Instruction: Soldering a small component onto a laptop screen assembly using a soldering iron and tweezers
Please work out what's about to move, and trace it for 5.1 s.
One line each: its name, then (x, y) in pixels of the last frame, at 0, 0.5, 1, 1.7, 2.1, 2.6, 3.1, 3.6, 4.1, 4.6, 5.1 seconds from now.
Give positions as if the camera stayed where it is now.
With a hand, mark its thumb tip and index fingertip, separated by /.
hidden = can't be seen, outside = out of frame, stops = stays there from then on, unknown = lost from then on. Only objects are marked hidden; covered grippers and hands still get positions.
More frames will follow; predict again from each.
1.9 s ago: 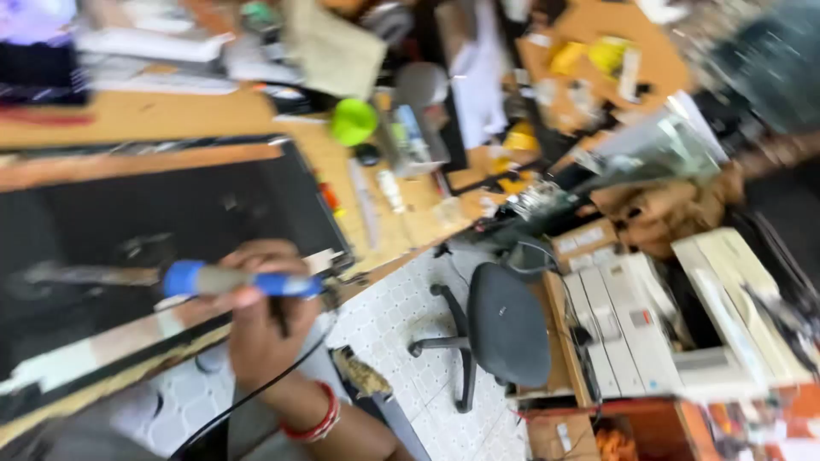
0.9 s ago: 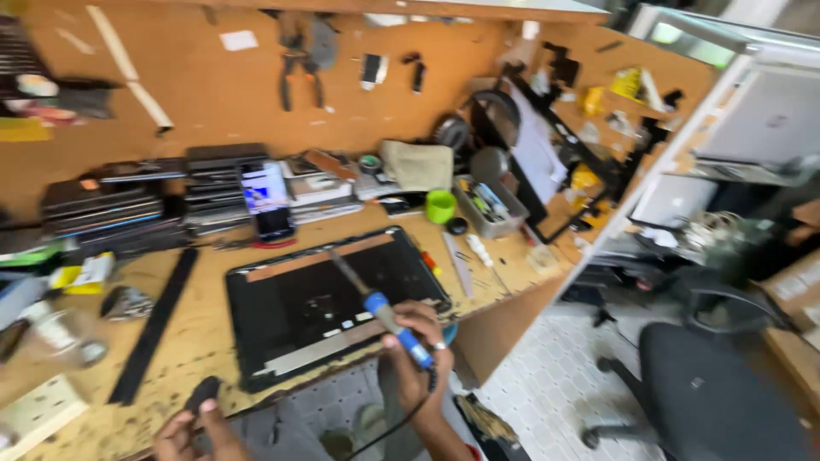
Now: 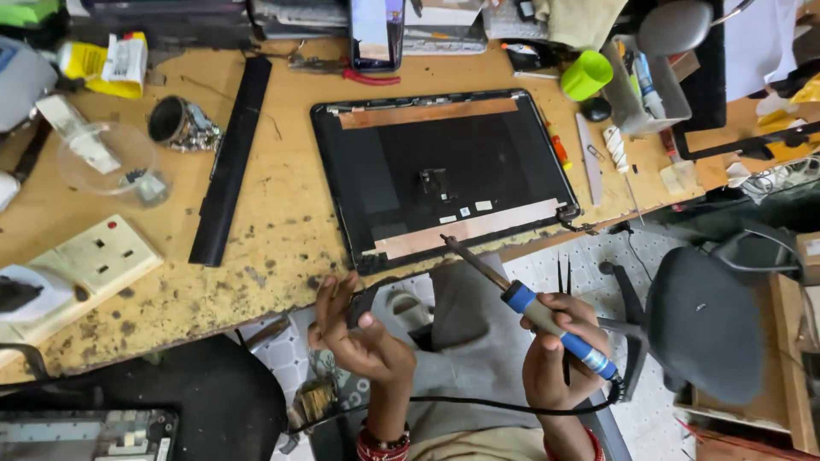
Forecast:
blue and grey soldering iron: (520, 298) (479, 299) (471, 299) (472, 302) (469, 305) (455, 304) (455, 302) (457, 300) (561, 266) (586, 269) (579, 269)
black tweezers: (565, 314) (525, 302) (515, 299) (517, 306) (513, 305) (499, 301) (498, 301) (500, 299) (597, 278) (619, 289) (613, 285)
jagged black plastic scrap: (360, 307) (348, 325) (352, 323) (353, 323) (353, 323) (353, 323) (354, 323) (355, 322) (310, 285) (306, 260) (306, 260)
metal laptop hinge: (433, 183) (433, 183) (433, 183) (433, 183) (433, 183) (433, 183) (433, 183) (433, 183) (433, 183) (433, 183) (464, 213)
left hand: (363, 319)/(354, 298) (349, 330)/(344, 316) (351, 325)/(347, 316) (352, 324)/(348, 315) (352, 324)/(349, 319) (353, 323)/(351, 315) (354, 323)/(352, 315) (353, 322)/(355, 313) (321, 286)/(291, 274) (457, 218)/(431, 192) (454, 198)/(459, 194)
right hand: (551, 343)/(563, 324) (516, 328)/(523, 310) (506, 328)/(515, 314) (507, 332)/(519, 317) (504, 336)/(514, 320) (490, 333)/(499, 318) (490, 328)/(500, 314) (494, 329)/(502, 313) (571, 311)/(587, 304) (588, 311)/(590, 304) (576, 310)/(596, 301)

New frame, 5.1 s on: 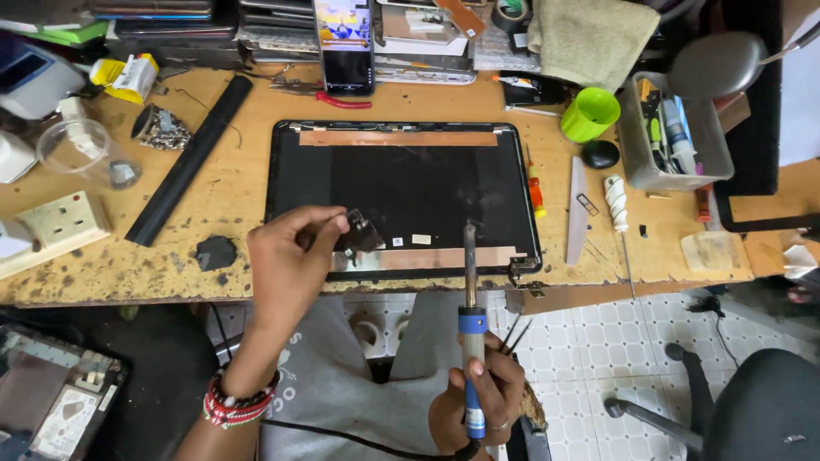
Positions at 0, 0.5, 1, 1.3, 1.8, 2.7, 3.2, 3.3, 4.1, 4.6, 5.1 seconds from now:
blue and grey soldering iron: (471, 321) (372, 322) (331, 273) (426, 262) (394, 225) (401, 210) (426, 227) (462, 236) (330, 241) (331, 244) (336, 244)
black tweezers: (505, 350) (416, 344) (326, 338) (357, 289) (402, 219) (413, 220) (464, 222) (505, 233) (351, 212) stops
metal laptop hinge: (360, 236) (329, 351) (293, 302) (285, 284) (282, 281) (283, 279) stops
left hand: (339, 218)/(347, 215) (302, 328)/(307, 305) (248, 303)/(258, 297) (256, 291)/(261, 284) (244, 285)/(257, 281) (243, 281)/(259, 282) (240, 279)/(257, 282) (242, 279)/(257, 281) (238, 277)/(254, 277) stops
right hand: (458, 367)/(474, 361) (344, 375)/(356, 373) (329, 318)/(321, 305) (408, 308)/(401, 291) (386, 281)/(391, 262) (395, 260)/(416, 246) (442, 264)/(452, 255) (491, 269)/(489, 259) (376, 223)/(336, 223) (348, 235)/(374, 226) (356, 235)/(375, 224)

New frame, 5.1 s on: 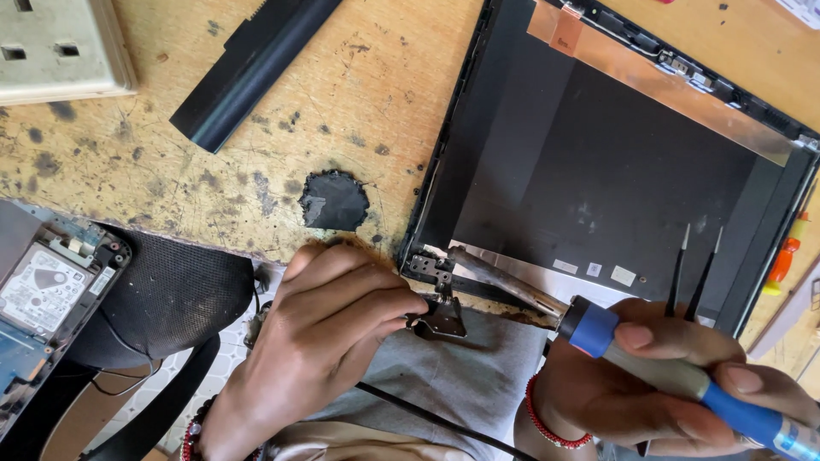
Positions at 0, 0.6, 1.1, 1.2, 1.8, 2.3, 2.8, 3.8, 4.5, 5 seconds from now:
blue and grey soldering iron: (592, 329) (575, 327) (566, 320) (567, 325) (599, 349) (606, 307) (581, 266) (605, 315) (609, 351) (582, 358)
black tweezers: (679, 318) (656, 318) (675, 314) (680, 323) (757, 373) (762, 344) (662, 360) (696, 387) (716, 404) (693, 360)
metal laptop hinge: (441, 296) (436, 297) (427, 306) (426, 306) (435, 303) stops
left hand: (406, 311)/(417, 306) (408, 310)/(415, 305) (400, 321)/(407, 317) (397, 321)/(406, 319) (405, 319)/(413, 315) stops
right hand: (711, 408)/(721, 370) (699, 413)/(724, 366) (675, 378)/(735, 351) (673, 401)/(740, 364) (718, 410)/(762, 372) (703, 358)/(752, 387) (572, 349)/(575, 363) (633, 411)/(656, 424) (683, 434)/(709, 440) (687, 397)/(759, 372)

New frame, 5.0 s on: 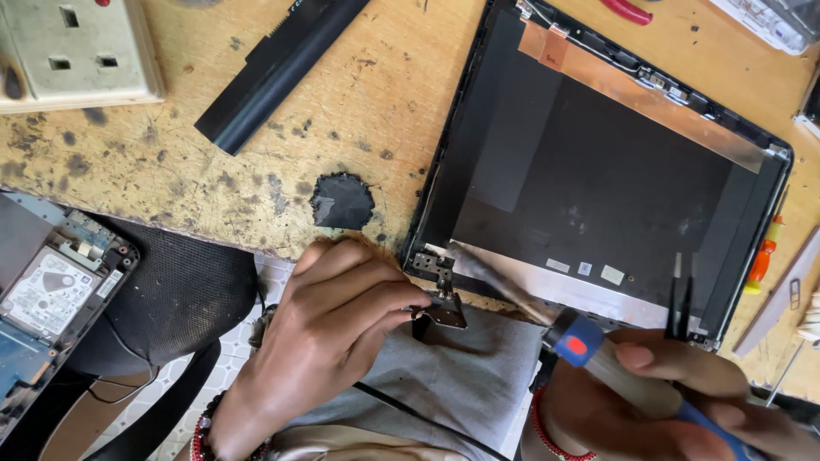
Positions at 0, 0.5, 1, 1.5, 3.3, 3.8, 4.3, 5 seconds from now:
blue and grey soldering iron: (577, 339) (625, 333) (622, 328) (617, 332) (563, 313) (563, 312) (580, 315) (568, 312)
black tweezers: (675, 336) (732, 344) (725, 342) (725, 340) (667, 310) (672, 307) (680, 303) (663, 301)
metal laptop hinge: (442, 289) (446, 292) (447, 292) (449, 291) (444, 291) (449, 291) (417, 313) (404, 312)
left hand: (412, 306)/(422, 301) (414, 307)/(425, 303) (418, 309)/(425, 304) (418, 306)/(428, 302) (423, 303)/(426, 301) (429, 303)/(432, 299) (396, 324)/(393, 331) (384, 324)/(386, 330)
right hand: (672, 370)/(732, 341) (714, 364)/(746, 440) (691, 380)/(731, 441) (678, 380)/(750, 443) (716, 358)/(713, 361) (719, 330)/(729, 336) (680, 317)/(748, 390) (699, 337)/(721, 377)

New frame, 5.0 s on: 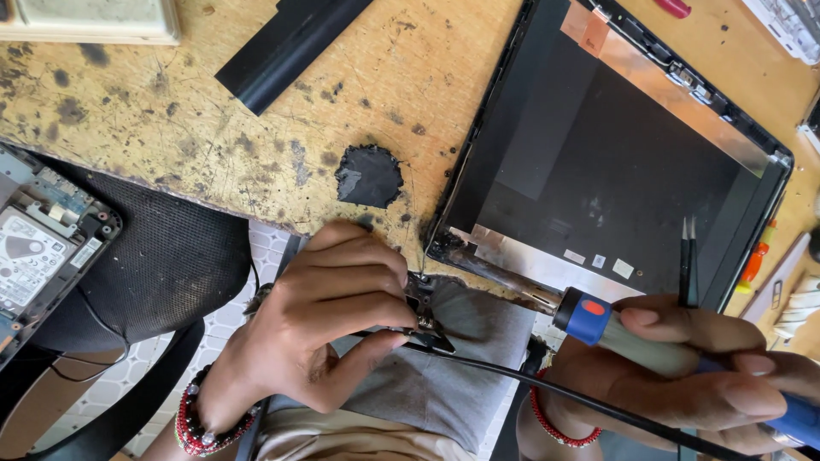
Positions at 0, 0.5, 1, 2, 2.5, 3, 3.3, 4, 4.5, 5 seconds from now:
blue and grey soldering iron: (587, 318) (579, 325) (577, 351) (583, 328) (618, 352) (598, 338) (593, 338) (593, 332) stops
black tweezers: (688, 314) (689, 320) (692, 348) (683, 325) (715, 346) (700, 335) (696, 334) (692, 329) stops
right hand: (717, 349)/(756, 397) (734, 394)/(789, 336) (713, 430)/(767, 395) (711, 369)/(776, 333) (732, 347)/(780, 439) (716, 387)/(763, 398) (732, 374)/(764, 429) (694, 362)/(749, 405) (698, 360)/(750, 316) (709, 359)/(760, 317)

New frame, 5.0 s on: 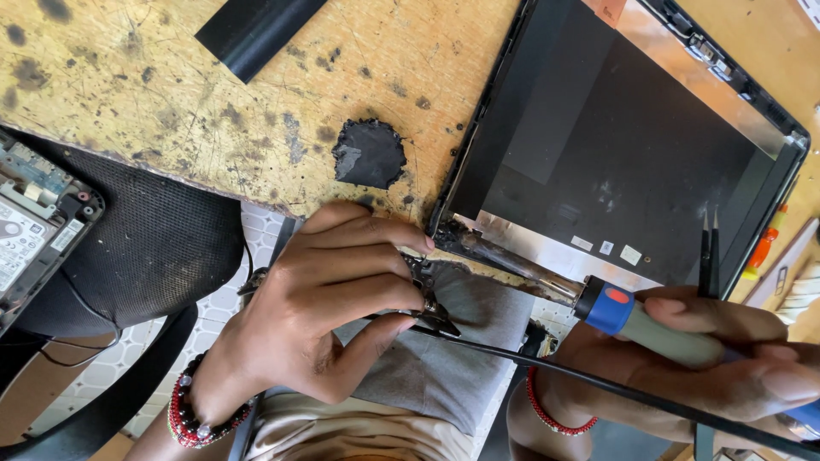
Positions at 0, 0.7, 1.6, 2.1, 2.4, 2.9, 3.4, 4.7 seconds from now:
blue and grey soldering iron: (609, 307) (631, 332) (627, 328) (625, 321) (643, 319) (673, 314) (668, 300) (665, 298)
black tweezers: (707, 307) (727, 331) (724, 326) (722, 321) (737, 320) (761, 317) (758, 289) (756, 290)
metal laptop hinge: (429, 298) (432, 300) (433, 301) (435, 295) (458, 311) (467, 274) (469, 266) (466, 273)
left hand: (416, 311)/(417, 314) (416, 307)/(416, 315) (416, 307)/(417, 314) (422, 302)/(419, 309) (434, 314)/(444, 316) (430, 301)/(449, 290) (426, 294)/(446, 276) (437, 298)/(445, 282)
right hand: (724, 338)/(785, 295) (663, 379)/(707, 357) (625, 225)/(643, 198) (766, 340)/(732, 396) unknown

